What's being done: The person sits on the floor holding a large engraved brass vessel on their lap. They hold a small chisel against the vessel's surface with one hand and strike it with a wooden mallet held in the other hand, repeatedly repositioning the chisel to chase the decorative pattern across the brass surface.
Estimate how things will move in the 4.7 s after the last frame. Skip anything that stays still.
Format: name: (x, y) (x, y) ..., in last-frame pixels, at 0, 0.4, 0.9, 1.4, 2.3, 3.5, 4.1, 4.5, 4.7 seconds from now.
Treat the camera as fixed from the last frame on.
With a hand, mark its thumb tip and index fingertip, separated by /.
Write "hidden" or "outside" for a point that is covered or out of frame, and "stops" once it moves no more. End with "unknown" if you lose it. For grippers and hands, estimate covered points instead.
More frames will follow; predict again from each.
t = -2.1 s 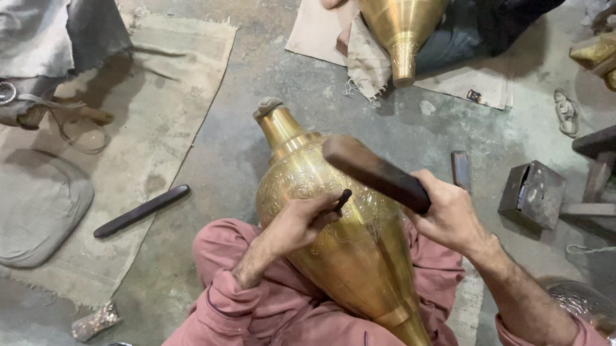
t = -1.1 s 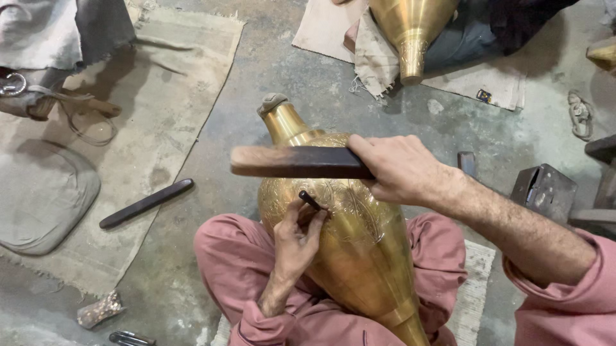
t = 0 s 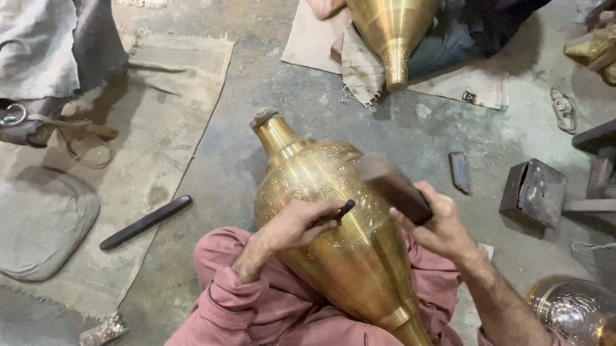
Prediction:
flat dark wooden mallet with a worn pale end: (398, 191) (411, 243) (419, 236) (402, 210) (334, 188) (334, 179) (314, 159) (323, 180) (320, 178)
small dark metal chisel: (344, 210) (354, 235) (346, 208) (325, 206) (311, 222) (322, 217) (302, 216) (308, 214) (306, 212)
left hand: (335, 227)/(348, 205) (331, 235)/(362, 230) (332, 219)/(352, 204) (326, 225)/(324, 200) (320, 230)/(305, 211) (327, 232)/(320, 214) (317, 222)/(307, 215) (318, 223)/(306, 211) (319, 222)/(308, 208)
right hand: (394, 213)/(400, 193) (408, 247)/(417, 237) (408, 245)/(420, 232) (428, 222)/(414, 197) (367, 187)/(353, 174) (374, 192)/(362, 172) (346, 171)/(346, 153) (342, 171)/(328, 158) (347, 174)/(329, 162)

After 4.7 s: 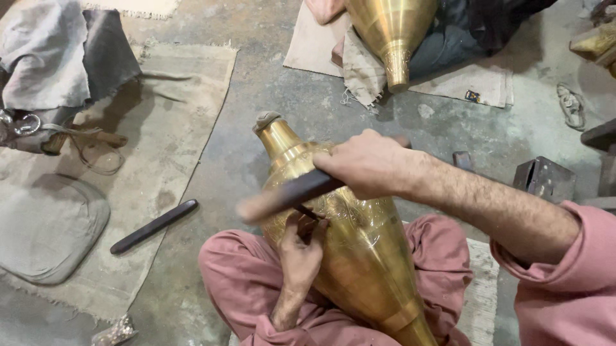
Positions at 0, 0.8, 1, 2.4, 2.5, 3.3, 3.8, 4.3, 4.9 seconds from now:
flat dark wooden mallet with a worn pale end: (322, 180) (342, 170) (355, 177) (418, 189) (390, 202) (332, 174) (321, 187) (344, 194) (382, 184)
small dark metal chisel: (310, 213) (323, 207) (330, 209) (342, 213) (343, 218) (313, 224) (309, 226) (316, 229) (307, 214)
left hand: (323, 224)/(312, 209) (329, 224)/(322, 201) (333, 226)/(330, 201) (333, 231)/(343, 204) (333, 232)/(345, 208) (320, 237)/(313, 221) (320, 237)/(311, 224) (322, 240)/(318, 226) (321, 225)/(314, 212)
right hand: (349, 175)/(331, 163) (374, 177)/(360, 158) (391, 180)/(373, 165) (409, 220)/(417, 197) (416, 214)/(413, 195) (375, 186)/(360, 167) (360, 194)/(343, 177) (371, 189)/(351, 177) (402, 190)/(393, 175)

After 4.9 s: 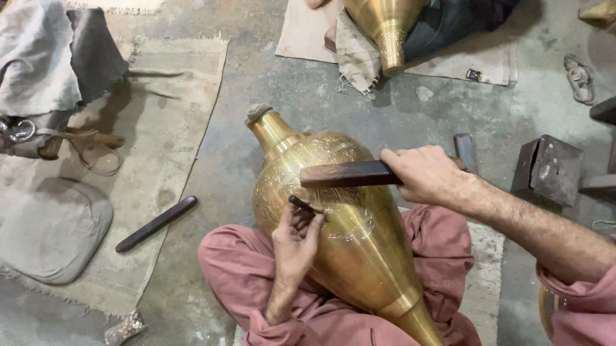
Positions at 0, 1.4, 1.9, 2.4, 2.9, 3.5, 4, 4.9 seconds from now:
flat dark wooden mallet with a worn pale end: (380, 172) (323, 174) (329, 169) (350, 163) (429, 168) (418, 222) (424, 222) (407, 220)
small dark metal chisel: (304, 206) (307, 209) (313, 208) (325, 203) (348, 208) (357, 220) (357, 224) (313, 201)
left hand: (319, 216)/(311, 204) (317, 219)/(309, 210) (321, 218)/(313, 201) (328, 220)/(323, 195) (340, 226)/(348, 201) (337, 232)/(363, 217) (336, 233)/(363, 220) (323, 215)/(319, 197)
right hand: (401, 177)/(391, 162) (350, 166)/(333, 160) (347, 163)/(339, 158) (374, 171)/(373, 157) (417, 199)/(423, 176) (413, 242)/(422, 216) (409, 236)/(424, 212) (416, 248)/(427, 229)

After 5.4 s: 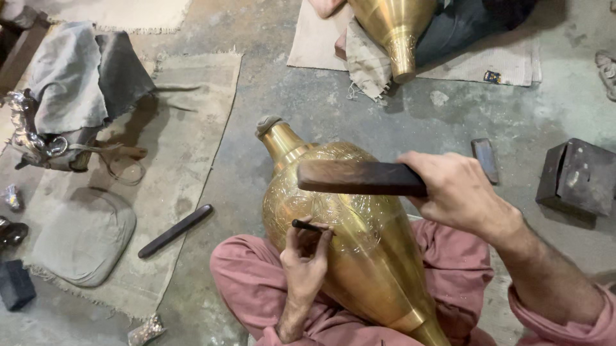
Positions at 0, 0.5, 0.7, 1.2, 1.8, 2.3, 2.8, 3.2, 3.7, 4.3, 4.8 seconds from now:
flat dark wooden mallet with a worn pale end: (377, 179) (332, 187) (333, 188) (318, 188) (333, 186) (386, 183) (439, 219) (398, 205) (336, 182) (375, 179) (329, 175)
small dark metal chisel: (308, 226) (314, 228) (317, 227) (312, 223) (320, 223) (342, 216) (367, 230) (351, 223) (320, 223) (325, 217) (326, 216)
left hand: (326, 235)/(309, 217) (325, 236)/(307, 218) (325, 235)/(307, 215) (327, 232)/(317, 221) (327, 235)/(318, 216) (338, 232)/(341, 205) (339, 237)/(367, 226) (344, 236)/(354, 214) (330, 237)/(323, 225) (336, 229)/(326, 211) (335, 233)/(325, 211)
right hand: (406, 183)/(398, 162) (344, 182)/(339, 176) (344, 184)/(341, 176) (333, 182)/(324, 174) (352, 183)/(338, 174) (417, 190)/(405, 173) (413, 226)/(421, 217) (415, 212)/(415, 193) (370, 184)/(347, 174) (396, 188)/(382, 170) (357, 186)/(351, 167)

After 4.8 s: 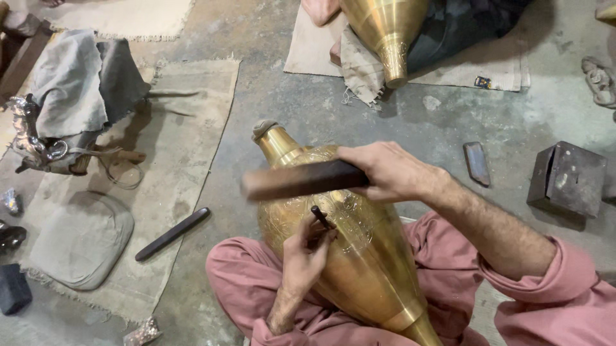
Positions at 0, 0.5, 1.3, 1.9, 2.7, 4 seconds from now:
flat dark wooden mallet with a worn pale end: (323, 177) (379, 195) (393, 219) (427, 244) (437, 217) (360, 166)
small dark metal chisel: (321, 218) (349, 220) (349, 230) (364, 244) (304, 210) (336, 210)
left hand: (330, 234)/(320, 213) (338, 238)/(349, 213) (341, 242)/(358, 227) (338, 246)/(365, 240) (314, 228)/(311, 208) (340, 229)/(337, 201)
right hand: (351, 188)/(345, 169) (399, 208)/(390, 185) (417, 228)/(418, 208) (413, 248)/(428, 225) (441, 225)/(419, 220) (380, 187)/(382, 170)

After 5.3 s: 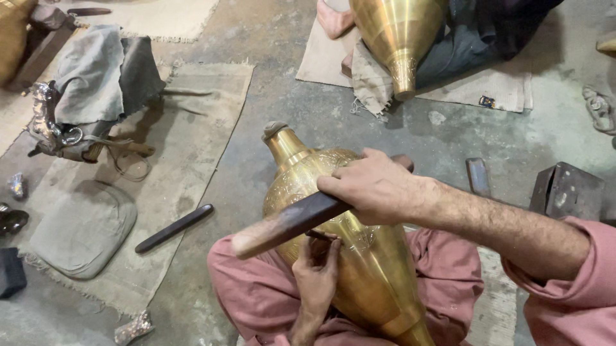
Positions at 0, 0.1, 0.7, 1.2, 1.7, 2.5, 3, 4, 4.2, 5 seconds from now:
flat dark wooden mallet with a worn pale end: (322, 206) (333, 209) (322, 207) (368, 189) (349, 174) (332, 189) (362, 191) (372, 186) (382, 181) (421, 196)
small dark metal chisel: (321, 235) (323, 237) (325, 234) (331, 228) (319, 225) (326, 221) (339, 228) (344, 222) (345, 220) (307, 212)
left hand: (334, 242)/(328, 231) (336, 243)/(329, 237) (338, 244)/(330, 233) (340, 239)/(335, 227) (334, 233)/(323, 222) (336, 233)/(329, 221) (345, 239)/(337, 215) (341, 237)/(345, 212) (342, 239)/(344, 212) (322, 222)/(313, 199)
right hand: (344, 204)/(331, 193) (348, 201)/(339, 194) (349, 200)/(336, 194) (391, 194)/(377, 180) (383, 185)/(375, 167) (363, 191)/(347, 177) (383, 195)/(368, 182) (392, 199)/(392, 187) (397, 202)/(401, 189) (404, 223)/(408, 195)

